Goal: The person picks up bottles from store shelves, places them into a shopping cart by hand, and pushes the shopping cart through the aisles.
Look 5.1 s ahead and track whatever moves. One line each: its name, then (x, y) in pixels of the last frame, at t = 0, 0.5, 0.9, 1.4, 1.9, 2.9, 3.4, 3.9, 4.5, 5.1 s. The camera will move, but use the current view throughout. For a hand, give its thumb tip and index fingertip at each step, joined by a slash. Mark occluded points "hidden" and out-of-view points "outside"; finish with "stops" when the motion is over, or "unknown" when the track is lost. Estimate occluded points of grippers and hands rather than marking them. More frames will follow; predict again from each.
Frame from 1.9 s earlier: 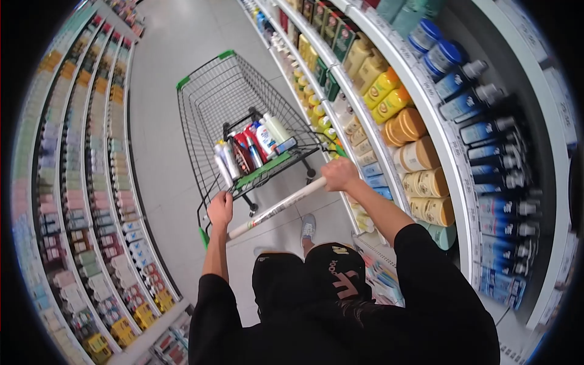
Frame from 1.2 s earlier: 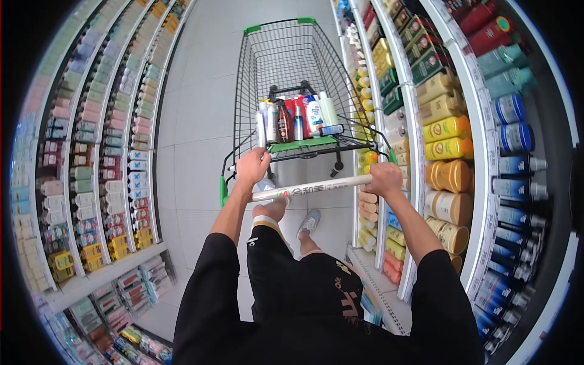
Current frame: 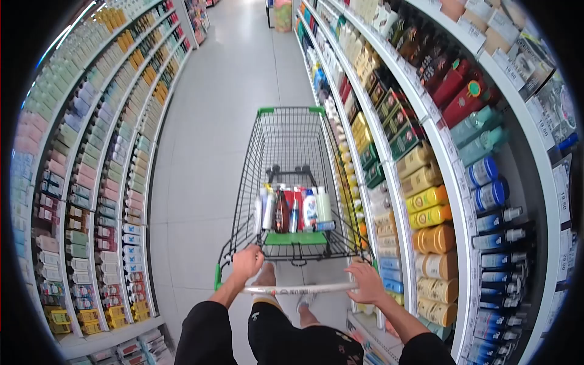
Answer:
wire shopping cart with green trim: (292, 192) (297, 195) (295, 203) (296, 218) (302, 231) (303, 227) (302, 220) (301, 215) (300, 207) (298, 193)
left hand: (261, 253)/(259, 254) (265, 264)/(264, 265) (270, 278)/(267, 280) (273, 292)/(271, 294) (282, 308)/(280, 310) (291, 313)/(295, 305) (291, 311)/(294, 302) (290, 310)/(294, 301) (288, 300)/(292, 292) (285, 276)/(290, 269)
right hand: (352, 289)/(350, 273) (331, 272)/(330, 265) (338, 280)/(334, 276) (339, 291)/(335, 287) (348, 305)/(341, 298) (352, 304)/(347, 299) (351, 301)/(345, 296) (348, 299)/(345, 295) (349, 291)/(345, 287) (346, 268)/(342, 266)

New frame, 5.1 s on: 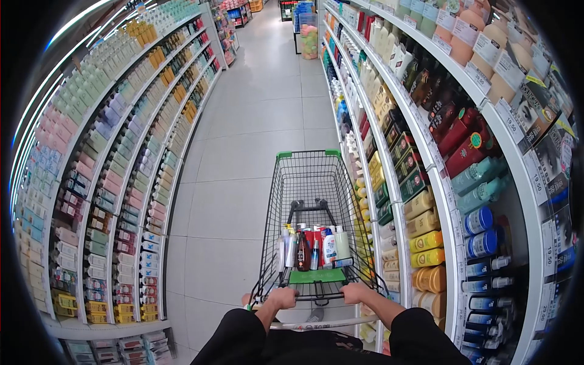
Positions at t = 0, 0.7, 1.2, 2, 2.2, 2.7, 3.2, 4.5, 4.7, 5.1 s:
wire shopping cart with green trim: (311, 229) (313, 204) (302, 195) (292, 170) (291, 164) (292, 148) (295, 128) (297, 99) (296, 97) (295, 94)
left hand: (292, 301)/(297, 295) (286, 266)/(292, 258) (279, 255)/(285, 248) (269, 229)/(276, 224) (266, 220)/(275, 218) (267, 201)/(275, 200) (269, 174)/(276, 173) (279, 131)/(284, 133) (279, 128)/(284, 130) (279, 121)/(284, 124)
right hand: (347, 299)/(345, 297) (343, 265)/(339, 262) (336, 254)/(332, 251) (324, 228)/(319, 226) (322, 221)/(317, 219) (320, 200)/(318, 200) (319, 173)/(316, 174) (320, 130)/(318, 133) (319, 127)/(318, 130) (318, 124)/(318, 126)

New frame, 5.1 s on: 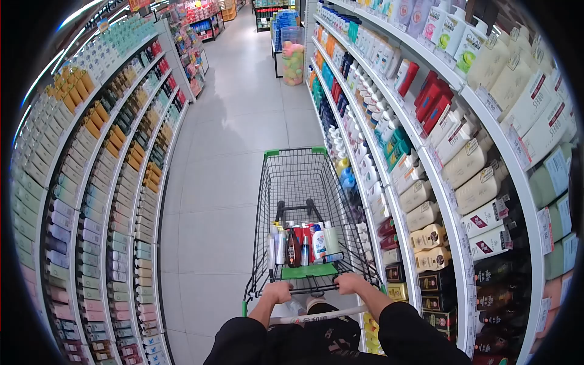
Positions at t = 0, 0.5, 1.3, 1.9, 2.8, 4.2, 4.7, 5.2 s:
wire shopping cart with green trim: (300, 225) (297, 216) (297, 214) (297, 214) (297, 214) (297, 209) (296, 202) (297, 184)
left hand: (287, 296)/(292, 288) (282, 286)/(287, 279) (281, 284)/(286, 277) unknown
right hand: (341, 288)/(340, 286) (338, 283)/(335, 280) (334, 280)/(335, 278) (335, 280)/(334, 277) (334, 278)/(333, 277) (332, 274)/(332, 272) (332, 266)/(329, 264) (328, 248)/(325, 247)

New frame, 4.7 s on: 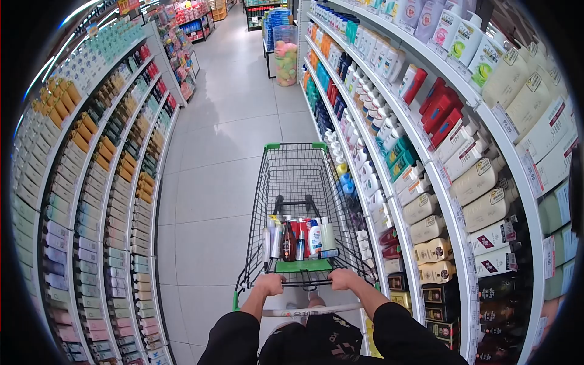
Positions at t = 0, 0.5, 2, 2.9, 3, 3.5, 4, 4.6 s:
wire shopping cart with green trim: (297, 220) (297, 201) (296, 148) (288, 123) (288, 121) (284, 114) (282, 103) (280, 86)
left hand: (278, 288)/(284, 282) (273, 269)/(280, 264) (278, 203)/(283, 202) (270, 168)/(276, 169) (269, 165)/(275, 166) (264, 155)/(270, 156) (261, 139)/(267, 141) (261, 116)/(267, 118)
right hand: (336, 285)/(332, 282) (331, 267)/(329, 266) (330, 198)/(327, 199) (318, 166)/(317, 169) (317, 165)/(316, 168) (310, 155)/(309, 158) (305, 138)/(305, 141) (301, 113)/(300, 116)

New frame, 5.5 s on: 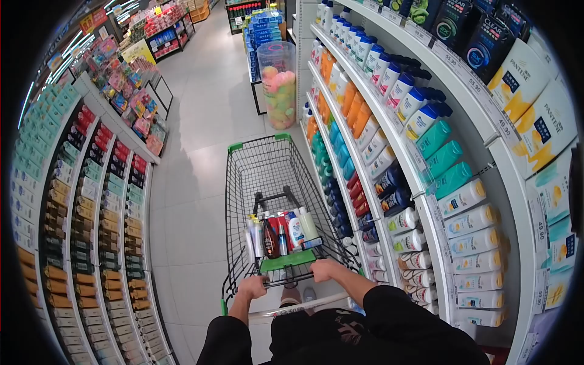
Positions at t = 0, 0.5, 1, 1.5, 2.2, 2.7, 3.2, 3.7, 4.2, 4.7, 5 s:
wire shopping cart with green trim: (276, 214) (264, 190) (252, 170) (239, 150) (222, 131) (210, 124) (199, 117) (188, 112) (182, 110) (180, 106) (178, 108)
left hand: (262, 289)/(267, 281) (250, 262)/(256, 255) (239, 235)/(246, 230) (228, 210)/(235, 206) (220, 186)/(226, 182) (217, 168)/(222, 166) (213, 153)/(217, 153) (209, 138)/(211, 138) (204, 129)/(206, 130) (207, 121)/(207, 122) (208, 117)/(207, 119)
right hand: (319, 278)/(315, 274) (307, 252)/(304, 250) (293, 228)/(292, 227) (279, 200)/(278, 200) (264, 162)/(264, 165) (256, 141)/(254, 145) (244, 123)/(243, 128) (234, 110)/(234, 112) (227, 103)/(226, 106) (221, 94)/(220, 97) (219, 93)/(218, 96)

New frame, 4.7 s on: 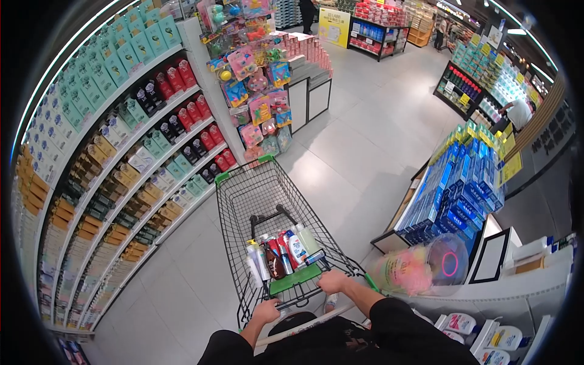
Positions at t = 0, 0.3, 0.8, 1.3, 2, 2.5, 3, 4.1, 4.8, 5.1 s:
wire shopping cart with green trim: (276, 233) (272, 229) (256, 225) (239, 220) (211, 215) (198, 212) (190, 209) (161, 226) (141, 237) (134, 236)
left hand: (276, 311)/(280, 301) (281, 307)/(284, 298) (277, 297)/(278, 288) (273, 289)/(273, 280) (251, 274)/(252, 266) (241, 262)/(242, 255) (237, 251)/(237, 245) (207, 239)/(207, 237) (178, 235)/(179, 235) (170, 236)/(171, 236)
right hand: (328, 288)/(325, 286) (330, 276)/(327, 275) (319, 258)/(318, 258) (306, 246)/(305, 245) (276, 228)/(276, 226) (261, 213)/(260, 213) (247, 203)/(246, 203) (204, 197)/(204, 197) (172, 198)/(170, 198) (163, 200)/(161, 200)

